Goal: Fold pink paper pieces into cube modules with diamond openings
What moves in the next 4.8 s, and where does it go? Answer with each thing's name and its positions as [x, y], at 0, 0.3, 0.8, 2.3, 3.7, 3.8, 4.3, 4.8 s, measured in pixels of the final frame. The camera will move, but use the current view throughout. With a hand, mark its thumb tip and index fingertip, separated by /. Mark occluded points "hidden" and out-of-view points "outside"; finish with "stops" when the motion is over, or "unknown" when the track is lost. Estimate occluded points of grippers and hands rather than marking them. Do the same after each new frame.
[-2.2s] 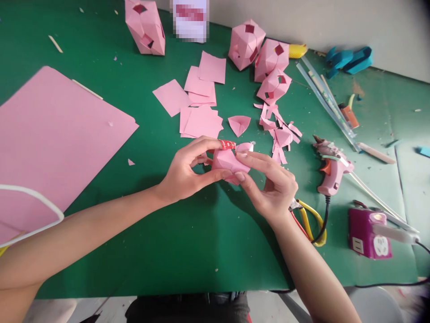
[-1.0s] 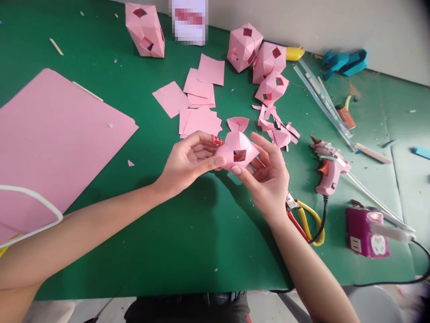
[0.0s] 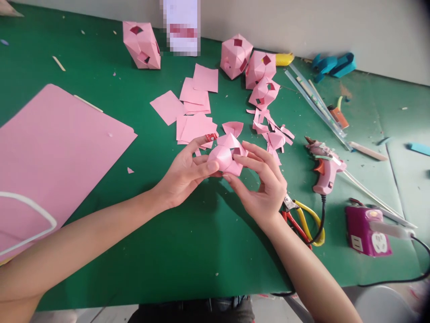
partly assembled pink paper cube module: [226, 156] [225, 158] [223, 159] [227, 165] [228, 168] [228, 167] [229, 162] [232, 169]
left hand: [220, 162]/[215, 138] [221, 163]/[213, 139] [222, 170]/[218, 140] [223, 165]/[221, 144] [219, 153]/[223, 148] [221, 157]/[223, 148] [225, 171]/[224, 149] [223, 162]/[238, 154]
right hand: [227, 174]/[232, 159] [224, 176]/[226, 164] [228, 175]/[226, 166] [228, 177]/[236, 160] [237, 173]/[231, 177] [238, 172]/[230, 176] [230, 176]/[221, 178] [241, 177]/[227, 178]

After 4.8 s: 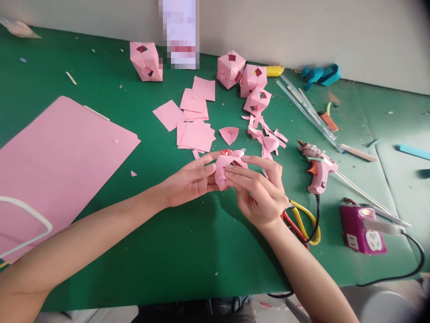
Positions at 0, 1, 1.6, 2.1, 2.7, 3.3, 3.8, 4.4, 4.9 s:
partly assembled pink paper cube module: [228, 170] [222, 161] [225, 160] [223, 162] [224, 162] [230, 165] [227, 168] [223, 156] [221, 157]
left hand: [219, 163]/[234, 156] [212, 158]/[215, 145] [218, 164]/[219, 142] [221, 172]/[218, 141] [221, 168]/[218, 141] [220, 164]/[226, 149] [223, 170]/[230, 154] [224, 170]/[222, 139] [223, 167]/[214, 135]
right hand: [237, 177]/[223, 177] [221, 178]/[226, 162] [225, 178]/[231, 159] [231, 174]/[229, 171] [228, 173]/[228, 168] [239, 173]/[231, 178] [239, 178]/[225, 182] [229, 172]/[231, 169] [232, 171]/[230, 172]

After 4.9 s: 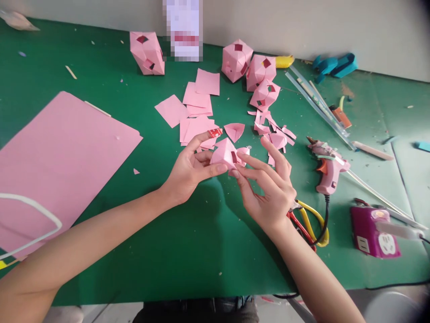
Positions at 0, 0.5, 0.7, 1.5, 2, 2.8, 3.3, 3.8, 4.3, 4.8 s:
partly assembled pink paper cube module: [226, 155] [230, 155] [228, 157] [230, 158] [230, 161] [228, 153] [233, 154] [230, 168] [232, 173] [233, 176]
left hand: [228, 167]/[218, 132] [230, 166]/[224, 141] [230, 167]/[219, 136] [232, 168]/[222, 140] [229, 164]/[220, 144] [225, 179]/[216, 135] [230, 186]/[241, 163] [235, 185]/[228, 148] [230, 186]/[235, 156] [236, 194]/[236, 158]
right hand: [237, 170]/[235, 172] [234, 170]/[234, 167] [234, 171]/[233, 172] [236, 170]/[234, 169] [240, 170]/[235, 172] [240, 161]/[241, 156] [240, 160]/[243, 145] [242, 168]/[235, 159] [246, 167]/[240, 158] [246, 162]/[242, 165]

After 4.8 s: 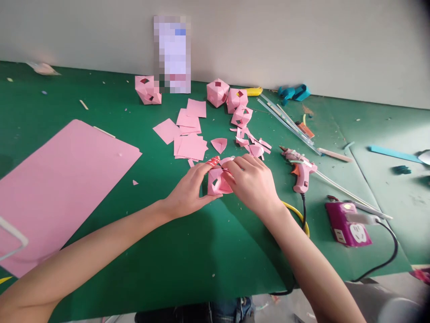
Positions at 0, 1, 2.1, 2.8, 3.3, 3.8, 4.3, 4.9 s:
partly assembled pink paper cube module: [219, 180] [215, 176] [217, 189] [217, 180] [221, 175] [211, 170] [208, 168] [207, 168]
small folded pink paper cone: [219, 144] [219, 144] [219, 144] [219, 144] [219, 144] [219, 144] [219, 144] [226, 152]
left hand: [223, 196]/[219, 164] [221, 191]/[214, 160] [221, 205]/[218, 170] [218, 191]/[219, 166] [222, 207]/[212, 156] [210, 168]/[199, 148] [203, 155]/[196, 145] [207, 162]/[195, 144]
right hand: [229, 169]/[226, 171] [293, 155]/[281, 168] [223, 187]/[225, 165] [306, 147]/[292, 161] [225, 177]/[227, 181] [273, 223]/[259, 240] [242, 202]/[234, 188] [225, 146]/[238, 149]

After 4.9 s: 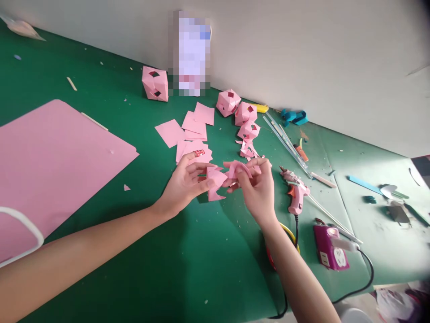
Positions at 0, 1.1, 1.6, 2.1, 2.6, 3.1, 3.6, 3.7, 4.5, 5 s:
partly assembled pink paper cube module: [215, 183] [219, 185] [219, 186] [221, 186] [220, 185] [227, 181] [212, 174] [210, 181] [214, 185] [216, 184]
small folded pink paper cone: [238, 170] [238, 184] [236, 185] [234, 184] [232, 184] [237, 183] [222, 183] [221, 191] [220, 197] [224, 196]
small folded pink paper cone: [230, 176] [230, 176] [230, 176] [230, 176] [230, 176] [230, 176] [230, 176] [230, 176] [243, 179] [234, 190]
left hand: [219, 178]/[202, 154] [219, 188]/[209, 161] [220, 192]/[211, 163] [222, 193]/[212, 163] [221, 195]/[211, 163] [219, 194]/[212, 157] [210, 170]/[211, 157] [210, 178]/[213, 161] [215, 189]/[219, 170] [217, 192]/[221, 170]
right hand: [239, 163]/[249, 168] [237, 191]/[241, 178] [235, 192]/[236, 178] [237, 188]/[240, 170] [233, 187]/[237, 177] [236, 191]/[247, 174] [249, 181]/[253, 168] [237, 180]/[242, 169] [239, 179]/[241, 173] [227, 198]/[233, 179]

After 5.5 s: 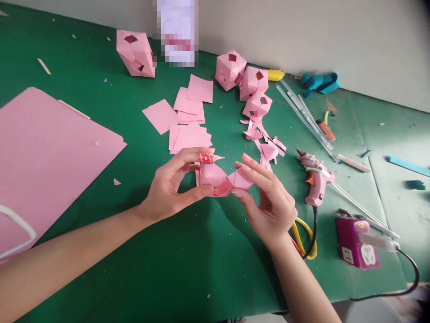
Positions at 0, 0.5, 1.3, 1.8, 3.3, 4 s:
small folded pink paper cone: [241, 179] [235, 181] [236, 186] [239, 189] [231, 178] [225, 185]
left hand: [213, 192]/[214, 160] [215, 198]/[217, 164] [218, 204]/[222, 168] [219, 205]/[224, 170] [212, 195]/[212, 148] [207, 182]/[212, 168]
right hand: [231, 192]/[243, 168] [230, 195]/[232, 171] [235, 188]/[239, 175] [235, 195]/[243, 177] [224, 190]/[230, 166] [222, 197]/[229, 175]

